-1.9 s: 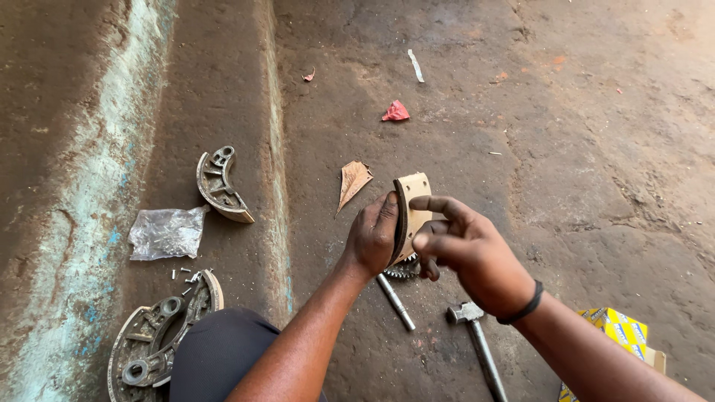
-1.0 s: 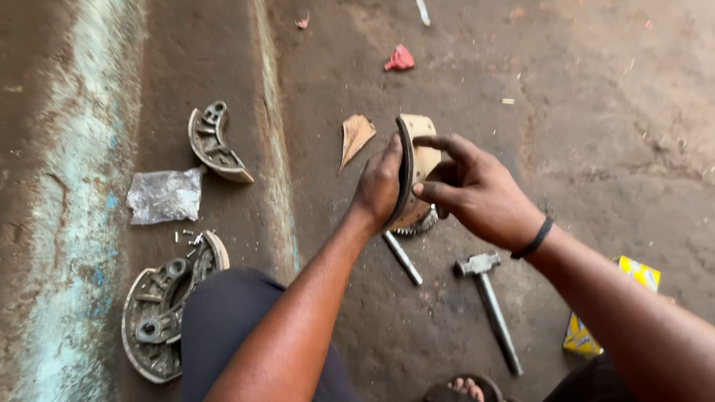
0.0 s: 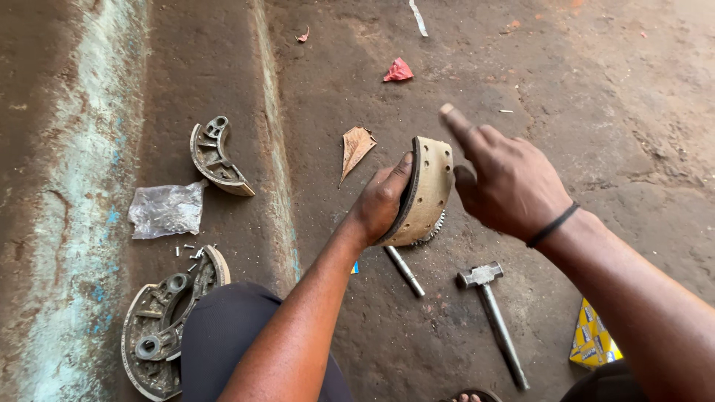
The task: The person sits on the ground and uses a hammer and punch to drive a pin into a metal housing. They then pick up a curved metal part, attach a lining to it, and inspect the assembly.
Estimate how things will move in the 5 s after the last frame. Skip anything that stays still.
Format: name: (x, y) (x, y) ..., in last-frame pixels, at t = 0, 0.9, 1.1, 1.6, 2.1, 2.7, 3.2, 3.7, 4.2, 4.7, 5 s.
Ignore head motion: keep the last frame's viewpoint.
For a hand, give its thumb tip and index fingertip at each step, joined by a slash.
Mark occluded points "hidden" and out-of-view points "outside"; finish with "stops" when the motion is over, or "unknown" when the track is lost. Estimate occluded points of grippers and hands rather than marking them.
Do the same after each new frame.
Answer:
curved metal brake shoe with tan lining: (423, 192) (424, 183) (432, 189) (433, 185) (422, 175) (387, 179) (382, 188) (380, 179) (391, 157) (268, 176) (235, 193)
left hand: (406, 152)/(436, 175) (415, 166)/(420, 173) (429, 173)/(425, 179) (431, 175)/(425, 172) (392, 142)/(425, 155) (345, 148)/(385, 150) (352, 151)/(406, 164) (348, 153)/(390, 155) (386, 150)/(390, 153) (268, 188)/(254, 180) (231, 197)/(217, 189)
right hand: (460, 171)/(447, 116) (455, 166)/(450, 157) (457, 179)/(435, 148) (480, 168)/(456, 148) (449, 163)/(447, 145) (383, 221)/(416, 181) (408, 210)/(400, 171) (407, 200)/(407, 174) (395, 197)/(416, 168) (413, 207)/(426, 180) (418, 210)/(428, 180)

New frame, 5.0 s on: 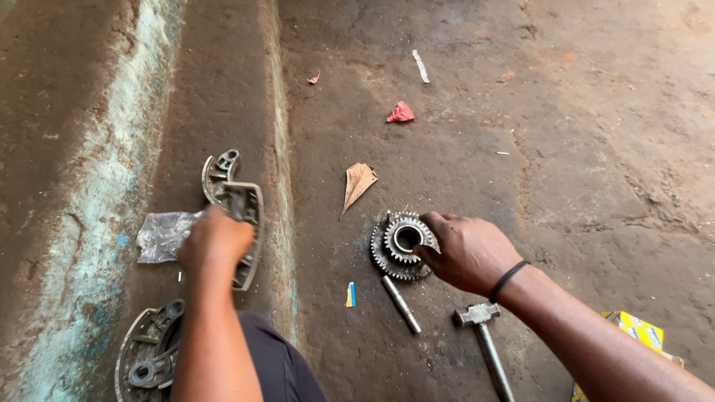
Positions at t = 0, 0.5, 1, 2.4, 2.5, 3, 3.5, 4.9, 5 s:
curved metal brake shoe with tan lining: (242, 232) (181, 231) (182, 264) stops
curved metal brake shoe with tan lining: (219, 179) (219, 179) (224, 182) (411, 221) (404, 233) (402, 250) (401, 247) (366, 230) (367, 233)
left hand: (237, 229)/(224, 221) (188, 254)/(166, 252) (246, 184)/(190, 194) (383, 237)/(408, 224) (374, 220)/(406, 221) (377, 201)/(425, 207) (385, 197)/(428, 205) (360, 192)/(394, 209) (362, 195)/(395, 209)
right hand: (416, 250)/(426, 221) (412, 252)/(424, 233) (413, 244)/(428, 234) (423, 205)/(426, 196) (423, 224)/(426, 213) (398, 230)/(409, 183) (400, 238)/(418, 175) (378, 353)/(351, 283) (380, 319)/(362, 253)

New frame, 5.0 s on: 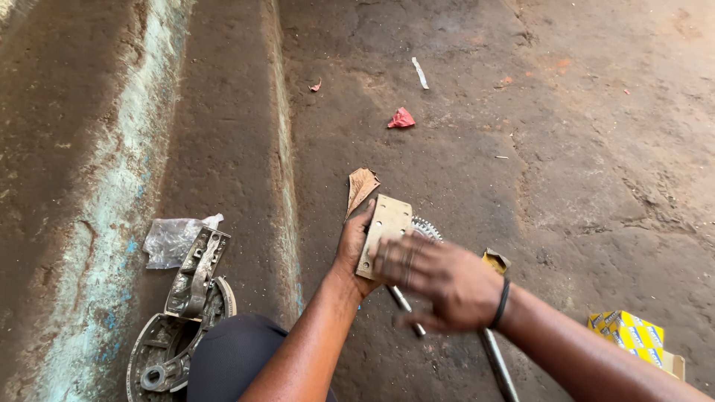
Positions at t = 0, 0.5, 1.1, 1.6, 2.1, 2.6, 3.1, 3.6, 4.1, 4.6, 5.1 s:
curved metal brake shoe with tan lining: (384, 237) (389, 242) (386, 239) (378, 221) (385, 225) (366, 212) (387, 221) (412, 237) (414, 242) (410, 238) (410, 236)
left hand: (372, 200)/(406, 213) (377, 204)/(410, 213) (375, 192)/(410, 206) (348, 194)/(396, 201) (359, 191)/(404, 195) (333, 182)/(374, 187) (361, 179)/(411, 182) (402, 211)/(428, 222) (398, 207)/(432, 221) (395, 207)/(431, 220) (400, 206)/(426, 220)
right hand: (396, 323)/(376, 257) (390, 285)/(392, 226) (386, 286)/(385, 219) (374, 327)/(380, 256) (380, 274)/(383, 215) (363, 308)/(345, 258) (393, 235)/(405, 179) (416, 214)/(427, 171) (417, 206)/(422, 180) (416, 206)/(420, 182) (420, 220)/(420, 205)

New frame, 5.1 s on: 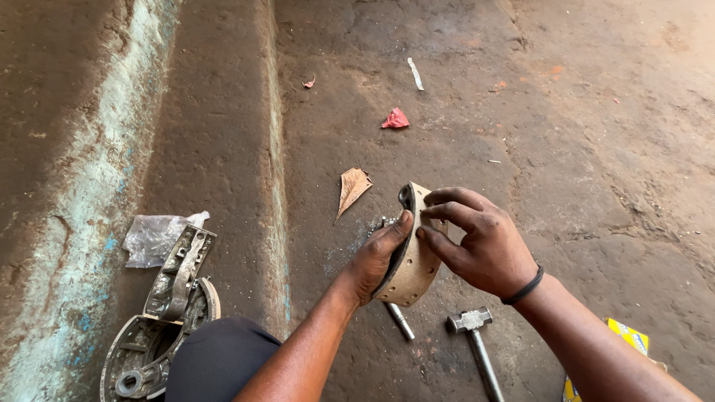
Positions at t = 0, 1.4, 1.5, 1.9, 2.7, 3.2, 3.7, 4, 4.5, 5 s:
curved metal brake shoe with tan lining: (413, 248) (405, 234) (404, 233) (397, 220) (396, 228) (395, 223) (394, 220) (392, 219) (392, 217) (398, 215)
left hand: (404, 216)/(430, 230) (395, 205)/(419, 219) (395, 206)/(416, 217) (389, 201)/(405, 203) (375, 201)/(410, 203) (386, 208)/(398, 192) (392, 216)/(404, 197) (388, 208)/(403, 195) (393, 214)/(399, 200) (391, 228)/(405, 193)
right hand: (426, 232)/(426, 215) (436, 249)/(417, 231) (430, 247)/(413, 230) (430, 236)/(424, 229) (436, 241)/(433, 233) (427, 246)/(419, 221) (437, 266)/(417, 231) (446, 246)/(432, 231) (424, 261)/(414, 224) (437, 245)/(426, 217)

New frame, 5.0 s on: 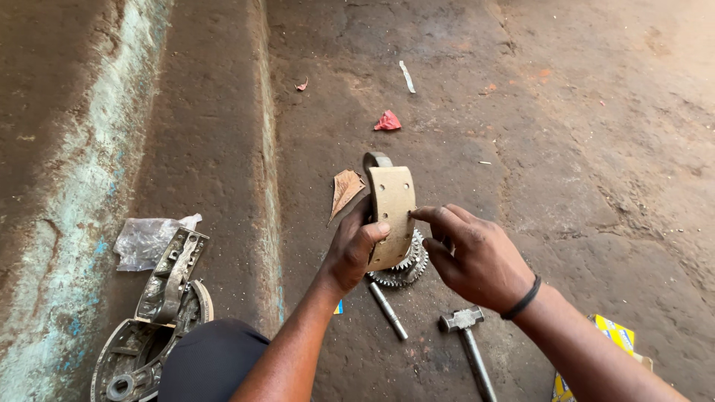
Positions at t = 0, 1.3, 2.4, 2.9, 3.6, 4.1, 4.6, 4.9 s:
curved metal brake shoe with tan lining: (390, 216) (388, 207) (389, 214) (394, 225) (382, 234) (399, 229) (348, 219) (361, 223)
left hand: (382, 228)/(397, 193) (385, 231)/(384, 189) (379, 226)/(392, 193) (383, 214)/(398, 192) (352, 213)/(391, 208) (367, 203)/(404, 211) (309, 190)/(353, 194) (321, 194)/(366, 196)
right hand: (428, 244)/(417, 217) (420, 256)/(405, 218) (431, 242)/(413, 214) (424, 241)/(417, 203) (396, 229)/(393, 230) (399, 230)/(408, 239) (418, 204)/(400, 223) (422, 210)/(406, 224)

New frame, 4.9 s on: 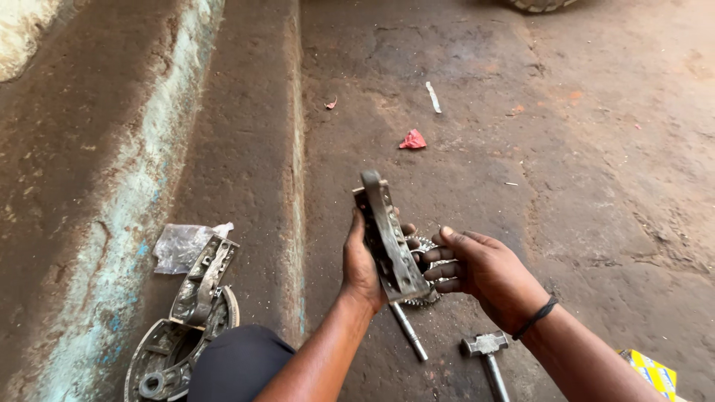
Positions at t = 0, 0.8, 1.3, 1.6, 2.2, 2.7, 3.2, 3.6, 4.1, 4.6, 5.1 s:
curved metal brake shoe with tan lining: (389, 240) (408, 251) (424, 255) (429, 251) (457, 235) (473, 225) (427, 257) (430, 249) (414, 247) (418, 250) (420, 251)
left hand: (351, 210)/(394, 214) (371, 212)/(412, 219) (392, 223)/(430, 226) (404, 226)/(428, 232) (432, 248)/(438, 250) (446, 258)/(449, 266) (399, 212)/(422, 221) (428, 233)/(442, 241) (401, 219)/(414, 227) (397, 216)/(417, 223) (407, 218)/(416, 231)
right hand: (450, 230)/(433, 243) (432, 261)/(443, 257) (425, 255)/(434, 250) (436, 246)/(435, 250) (466, 229)/(460, 234) (479, 220)/(473, 226) (435, 254)/(431, 256) (440, 240)/(438, 252) (424, 270)/(426, 245) (437, 283)/(413, 233) (445, 278)/(414, 246)

